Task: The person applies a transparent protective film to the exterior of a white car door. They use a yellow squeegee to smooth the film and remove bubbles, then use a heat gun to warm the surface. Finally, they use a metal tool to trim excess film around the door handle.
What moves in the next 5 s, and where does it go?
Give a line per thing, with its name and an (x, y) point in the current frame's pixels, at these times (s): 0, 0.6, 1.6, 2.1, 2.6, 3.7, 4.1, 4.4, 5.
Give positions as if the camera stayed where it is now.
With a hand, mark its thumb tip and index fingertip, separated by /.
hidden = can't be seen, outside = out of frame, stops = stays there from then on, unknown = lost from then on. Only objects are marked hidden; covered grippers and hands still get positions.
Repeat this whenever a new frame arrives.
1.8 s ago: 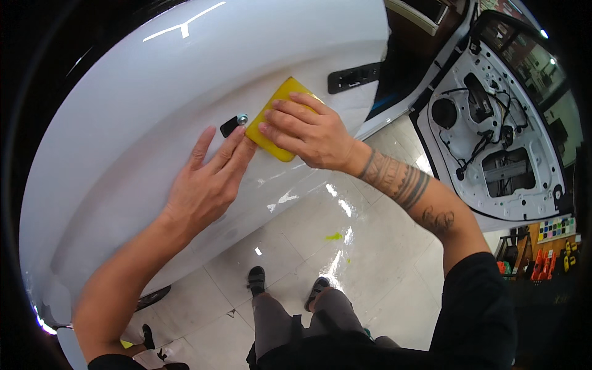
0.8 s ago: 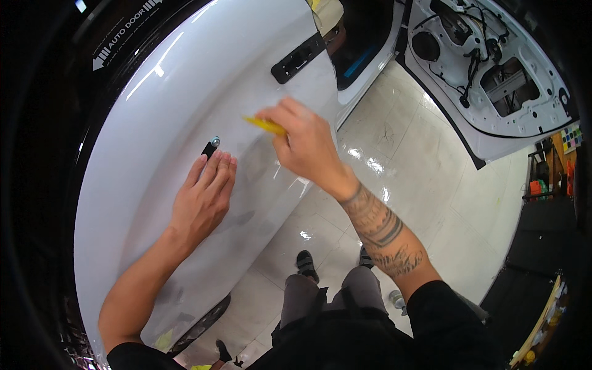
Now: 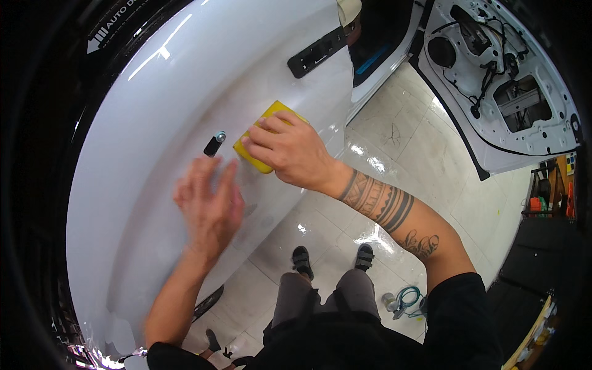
yellow squeegee: (266, 136) (270, 133) (278, 106) (293, 84) (294, 80) (302, 79) (317, 67) (380, 129) (276, 102)
left hand: (230, 194)/(230, 165) (220, 173)/(229, 147) (217, 177)/(225, 161) (251, 149)/(261, 111) (258, 148)/(268, 117) (269, 141)/(282, 111) (271, 138)/(283, 110) (268, 137)/(281, 110) (268, 151)/(275, 129)
right hand: (262, 153)/(254, 148) (269, 154)/(258, 151) (272, 99)/(281, 94) (292, 82)/(304, 78) (295, 81)/(308, 78) (300, 78)/(312, 75) (333, 72)/(340, 66) (376, 122)/(379, 115) (285, 115)/(278, 90)

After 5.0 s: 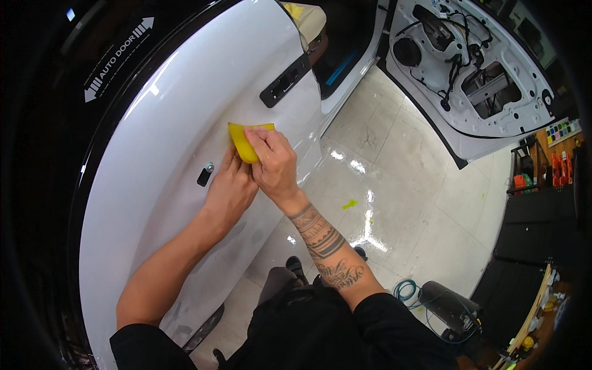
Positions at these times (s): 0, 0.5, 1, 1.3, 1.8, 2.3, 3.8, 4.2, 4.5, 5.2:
yellow squeegee: (246, 141) (256, 125) (253, 145) (263, 125) (263, 109) (264, 113) (258, 115) (329, 74) (366, 143) (281, 90)
left hand: (245, 180)/(249, 160) (243, 175)/(248, 151) (240, 172)/(249, 148) (240, 171)/(249, 146) (242, 170)/(251, 144) (240, 171)/(250, 146) (243, 174)/(248, 150) (252, 168)/(255, 145) (247, 161)/(252, 139) (259, 166)/(257, 143)
right hand: (255, 150)/(246, 130) (261, 131)/(263, 118) (267, 154)/(261, 137) (277, 130)/(276, 124) (261, 106)/(267, 98) (255, 106)/(262, 102) (260, 127)/(242, 125) (351, 102)/(345, 99) (376, 137)/(361, 136) (293, 121)/(290, 115)

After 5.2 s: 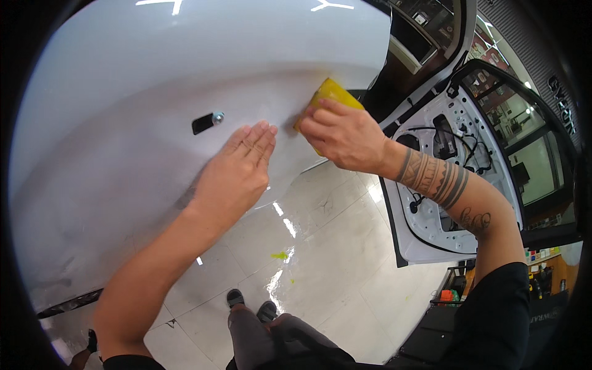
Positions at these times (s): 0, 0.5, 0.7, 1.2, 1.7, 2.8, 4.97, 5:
yellow squeegee: (328, 106) (341, 174) (318, 99) (324, 103) (372, 125) (312, 105) (328, 96) (327, 97)
left hand: (255, 165)/(269, 138) (257, 162)/(271, 135) (259, 157)/(270, 136) (267, 143)/(282, 121) (310, 137)/(304, 108) (308, 138)/(303, 109) (297, 145)/(300, 121) (299, 147)/(301, 123)
right hand: (318, 142)/(318, 134) (364, 179)/(342, 167) (321, 124)/(286, 114) (329, 129)/(319, 120) (377, 128)/(371, 126) (332, 88)/(323, 91) (335, 99)/(333, 98) (360, 103)/(358, 99)

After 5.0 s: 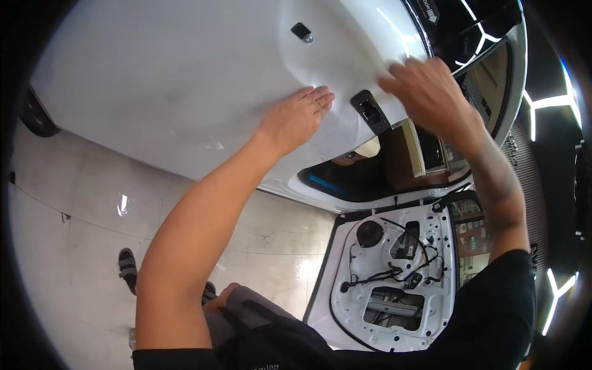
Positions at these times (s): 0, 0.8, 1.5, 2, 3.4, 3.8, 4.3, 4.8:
yellow squeegee: (362, 86) (327, 74) (259, 121) (295, 137) (314, 107) (281, 97) (261, 97) (299, 77)
left hand: (312, 112)/(327, 99) (133, 197)/(151, 193) (74, 207)/(92, 201) (246, 134)/(271, 122) (304, 65)/(369, 82) (363, 43)/(389, 64) outside unknown
right hand: (384, 101)/(383, 100) (319, 81)/(327, 53) (275, 154)/(265, 142) (291, 153)/(305, 124) (319, 92)/(328, 103) (290, 85)/(295, 95) (283, 91)/(285, 96) (295, 96)/(312, 73)

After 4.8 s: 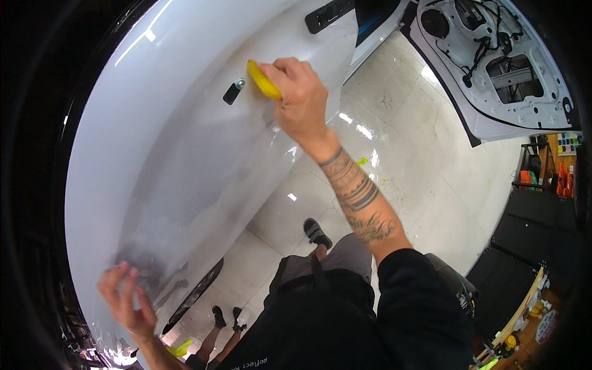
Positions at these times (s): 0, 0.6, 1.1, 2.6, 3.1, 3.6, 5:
yellow squeegee: (264, 80) (320, 84) (254, 123) (291, 117) (272, 133) (266, 146) (185, 148)
slim metal utility knife: hidden hidden hidden hidden hidden (286, 56) (247, 54)
left hand: (131, 286)/(129, 268) (111, 274)/(107, 258) (132, 291)/(125, 273) (294, 124)/(249, 81) (270, 153)/(245, 89) (266, 167)/(251, 100) (183, 158)/(212, 108)
right hand: (283, 87)/(262, 67) (309, 77)/(306, 64) (243, 124)/(240, 114) (474, 187)/(467, 183) (447, 97)/(432, 76) (312, 58)/(298, 53) (265, 43)/(257, 43)

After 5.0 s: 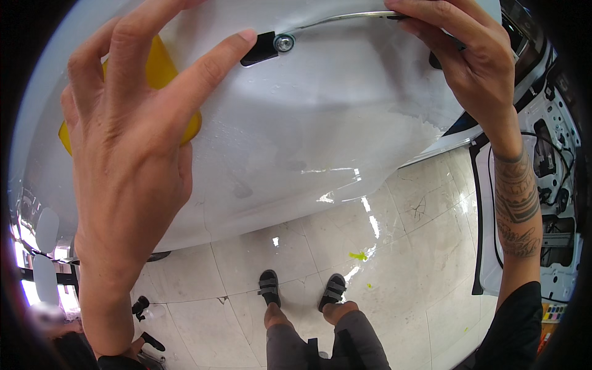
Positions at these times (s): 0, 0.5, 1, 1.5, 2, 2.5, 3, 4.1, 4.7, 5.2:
yellow squeegee: (139, 97) (140, 95) (138, 94) (136, 95) (133, 97) (135, 95) (204, 134) (193, 122) (185, 129) (172, 119)
slim metal utility knife: (365, 15) (369, 14) (374, 11) (379, 15) (384, 27) (383, 42) (381, 61) (352, 114) (317, 127) (289, 129)
left hand: (132, 116)/(234, 61) (131, 118)/(233, 59) (130, 117)/(235, 59) (129, 115)/(235, 61) (128, 115)/(235, 58) (116, 125)/(233, 55) (198, 174)/(301, 88) (187, 150)/(307, 65) (166, 169)/(296, 94) (153, 151)/(297, 96)
right hand: (406, 21)/(397, 6) (405, 22)/(397, 7) (407, 15)/(407, 1) (416, 23)/(412, 9) (421, 36)/(420, 24) (420, 63)/(413, 47) (409, 85)/(406, 69) (364, 154)/(370, 140) (318, 170)/(325, 160) (274, 176)/(279, 182)

